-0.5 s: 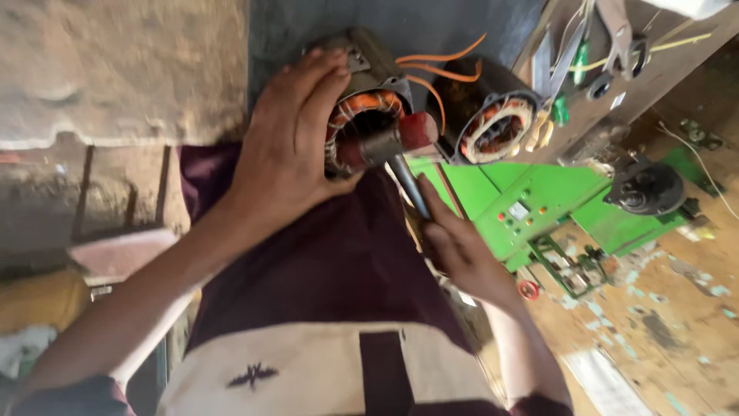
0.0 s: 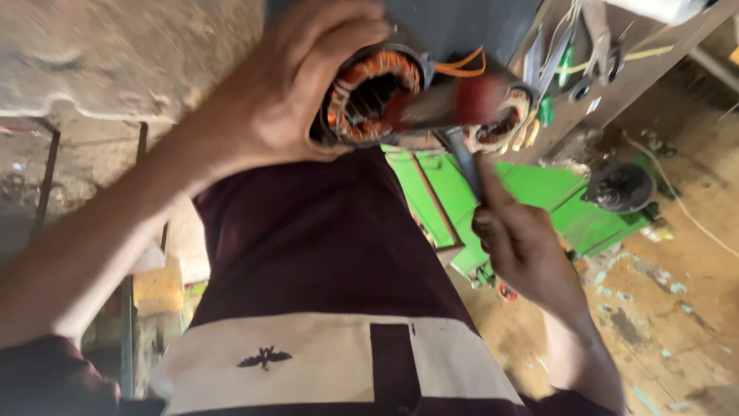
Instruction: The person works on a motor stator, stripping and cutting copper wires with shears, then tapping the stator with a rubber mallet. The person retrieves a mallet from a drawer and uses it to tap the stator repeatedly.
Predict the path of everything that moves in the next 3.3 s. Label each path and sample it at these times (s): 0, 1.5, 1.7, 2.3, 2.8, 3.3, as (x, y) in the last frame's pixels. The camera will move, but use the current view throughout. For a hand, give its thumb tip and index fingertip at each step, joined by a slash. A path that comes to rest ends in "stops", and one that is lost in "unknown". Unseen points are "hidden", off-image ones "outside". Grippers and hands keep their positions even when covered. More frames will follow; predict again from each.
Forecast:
red-tipped mallet: (450, 116) (426, 129) (481, 136) (509, 149) (460, 157) (380, 168)
motor stator with copper windings and orange leads: (364, 83) (382, 98) (381, 95) (398, 94) (395, 102) (390, 111)
left hand: (368, 152)/(400, 10) (318, 158)/(418, 43) (341, 168)/(411, 46) (371, 155)/(415, 43) (375, 139)/(406, 53) (372, 140)/(389, 68)
right hand: (487, 215)/(487, 163) (440, 230)/(443, 181) (467, 231)/(485, 184) (485, 231)/(515, 181) (455, 244)/(463, 192) (403, 256)/(414, 209)

